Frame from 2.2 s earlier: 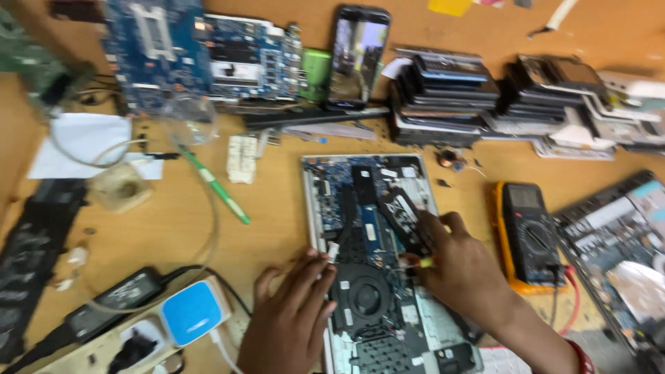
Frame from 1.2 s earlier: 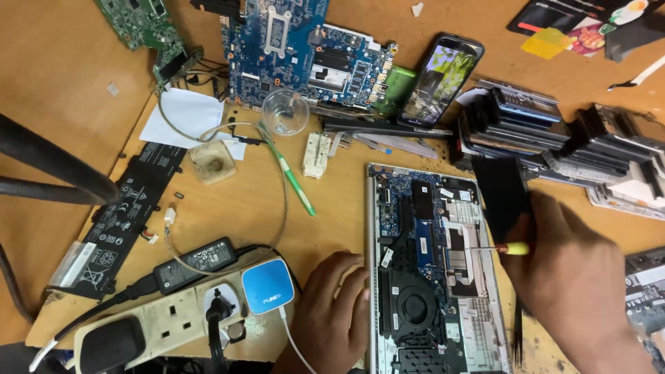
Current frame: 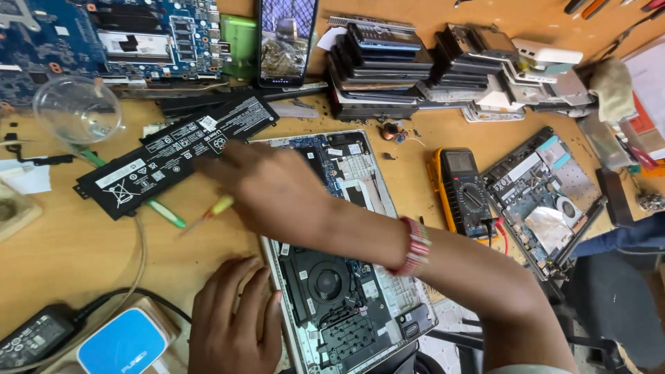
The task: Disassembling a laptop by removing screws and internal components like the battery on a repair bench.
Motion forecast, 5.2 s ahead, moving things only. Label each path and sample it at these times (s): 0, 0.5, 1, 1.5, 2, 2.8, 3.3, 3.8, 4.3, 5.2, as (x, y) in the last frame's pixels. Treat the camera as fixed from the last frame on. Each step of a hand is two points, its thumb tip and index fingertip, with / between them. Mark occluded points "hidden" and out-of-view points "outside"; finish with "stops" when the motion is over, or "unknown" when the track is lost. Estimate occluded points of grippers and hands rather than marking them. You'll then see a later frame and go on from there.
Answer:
black laptop battery with white labels: (179, 153) (195, 151) stops
red and yellow screwdriver: (220, 206) (421, 279) (414, 296) (411, 297) (412, 299) (415, 294) (398, 298) stops
left hand: (277, 290)/(268, 271) (285, 286)/(276, 264) (287, 283)/(278, 263) (288, 285)/(279, 266) (288, 285)/(279, 262) (290, 287)/(281, 264) stops
right hand: (249, 181)/(198, 167) (423, 285)/(434, 272) (413, 298)/(421, 297) (416, 298)/(418, 303) (420, 300)/(411, 308) (418, 298)/(419, 305) (403, 310)/(401, 296) (402, 369)/(381, 313) (386, 356)/(414, 325) (410, 301)/(419, 311)

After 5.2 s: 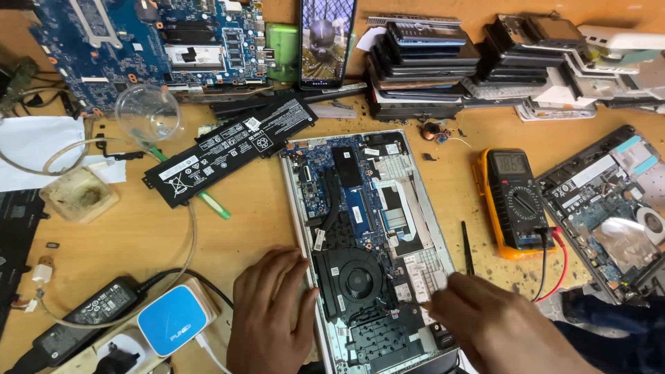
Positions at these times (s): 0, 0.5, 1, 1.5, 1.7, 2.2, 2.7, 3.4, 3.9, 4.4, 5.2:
red and yellow screwdriver: (426, 305) (446, 309) (445, 306) (431, 309) (439, 308) (436, 310) (392, 317) (461, 299) (417, 311) (417, 314) (417, 317)
left hand: (315, 288)/(306, 260) (255, 299)/(244, 255) (279, 300)/(272, 239) (286, 287)/(275, 237) (296, 287)/(289, 245) (327, 301)/(320, 273) (353, 326)/(339, 295) (299, 281)/(297, 276) (339, 312)/(341, 273) (387, 297)/(394, 266) (345, 323)/(341, 286)
right hand: (439, 311)/(447, 323) (438, 329)/(420, 307) (437, 317)/(423, 307) (441, 321)/(430, 318) (433, 321)/(433, 293) (444, 325)/(434, 310) (404, 332)/(395, 325) (447, 308)/(441, 284) (399, 305)/(418, 302) (375, 284)/(382, 284) (402, 311)/(411, 292)

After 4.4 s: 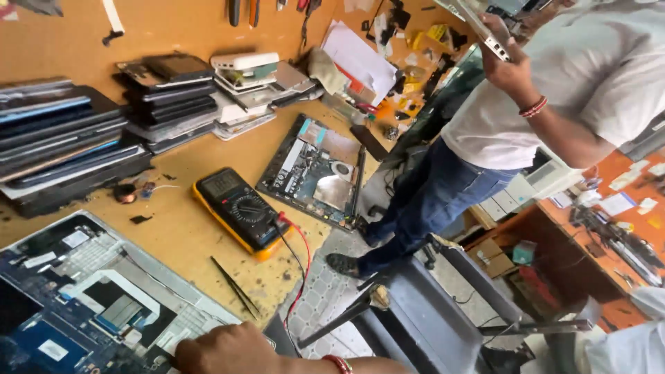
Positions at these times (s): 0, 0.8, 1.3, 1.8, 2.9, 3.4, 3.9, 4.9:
red and yellow screwdriver: (242, 353) (246, 355) (259, 348) (238, 346) outside (232, 306) (225, 313) (203, 320)
small wireless card with white label: (220, 344) (220, 344) (228, 359) (216, 355) hidden hidden (227, 346) (227, 346)
left hand: (221, 355)/(210, 321) outside outside outside outside outside outside outside
right hand: (191, 356)/(202, 349) (228, 361)/(232, 335) (237, 368)/(241, 361) (215, 366)/(216, 361) outside (233, 315)/(231, 293) (223, 324)/(218, 299) (258, 302)/(215, 347)

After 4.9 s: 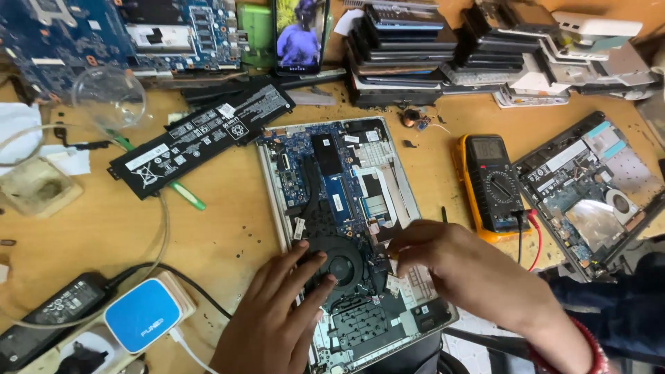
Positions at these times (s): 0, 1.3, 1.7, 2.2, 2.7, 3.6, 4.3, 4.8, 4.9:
red and yellow screwdriver: (396, 252) (401, 255) (406, 256) (402, 257) (326, 273) (354, 253) (302, 275) stops
left hand: (321, 312)/(337, 276) (324, 310)/(325, 284) (323, 309)/(325, 284) (324, 308)/(325, 283) (299, 282)/(294, 276) (266, 274)/(267, 265) (273, 276)/(271, 277) (284, 280)/(284, 270) (283, 276)/(281, 274)
right hand: (448, 270)/(398, 281) (400, 265)/(385, 240) (400, 259)/(414, 258) (417, 266)/(397, 264) (329, 281)/(315, 281) (357, 267)/(342, 258) (309, 282)/(299, 279) stops

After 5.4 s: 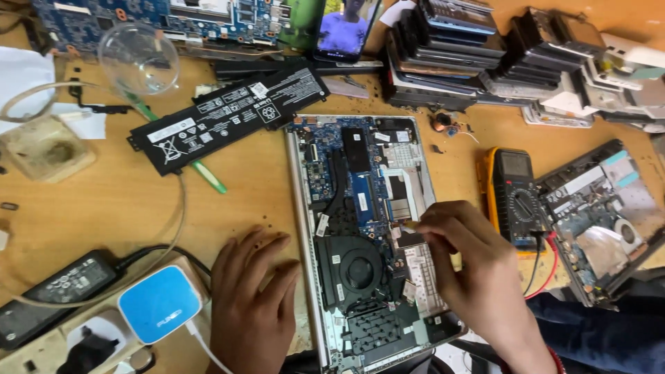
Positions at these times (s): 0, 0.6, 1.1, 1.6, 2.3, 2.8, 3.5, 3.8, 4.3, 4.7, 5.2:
red and yellow screwdriver: (416, 229) (408, 237) (403, 235) (390, 244) (411, 231) (403, 238) (407, 237) (404, 243) (392, 253) (325, 287) (381, 242)
left hand: (296, 270)/(296, 270) (308, 273)/(305, 258) (311, 273)/(305, 259) (314, 277)/(305, 258) (311, 281)/(302, 259) (295, 280)/(295, 264) (283, 275)/(286, 280) (287, 275)/(287, 277) (297, 277)/(290, 275) (291, 274)/(292, 274) (290, 275)/(290, 277)
right hand: (431, 234)/(415, 231) (415, 244)/(403, 245) (409, 243)/(400, 239) (457, 247)/(380, 256) (399, 241)/(387, 221) (402, 232)/(403, 235) (400, 248)/(394, 230) (399, 259)/(388, 241) (407, 264)/(395, 261) (333, 293)/(322, 288) (376, 244)/(374, 227)

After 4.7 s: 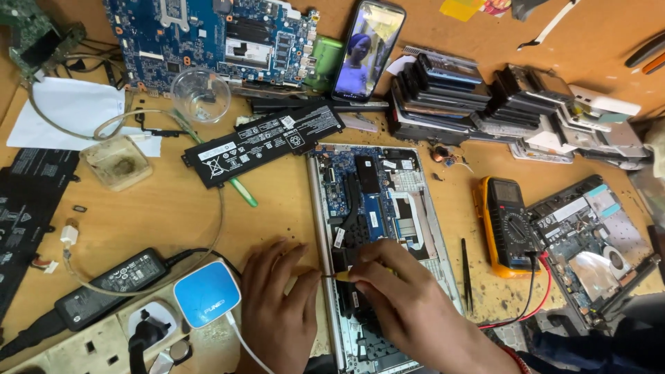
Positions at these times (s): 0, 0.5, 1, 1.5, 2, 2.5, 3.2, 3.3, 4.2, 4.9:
red and yellow screwdriver: (353, 276) (397, 244) (380, 199) (375, 200) (376, 199) (376, 193) (365, 195) (365, 197) (365, 195) (374, 198)
left hand: (317, 275)/(318, 275) (315, 276)/(315, 278) (323, 278)/(320, 269) (317, 276)/(316, 280) (323, 279)/(321, 279) stops
right hand: (360, 282)/(350, 277) (392, 247)/(391, 230) (373, 206)/(379, 191) (368, 205)/(372, 191) (364, 206)/(368, 193) (359, 202)/(373, 214) (362, 197)/(379, 206) (365, 196)/(372, 208) (369, 196)/(368, 208) (368, 201)/(374, 204)

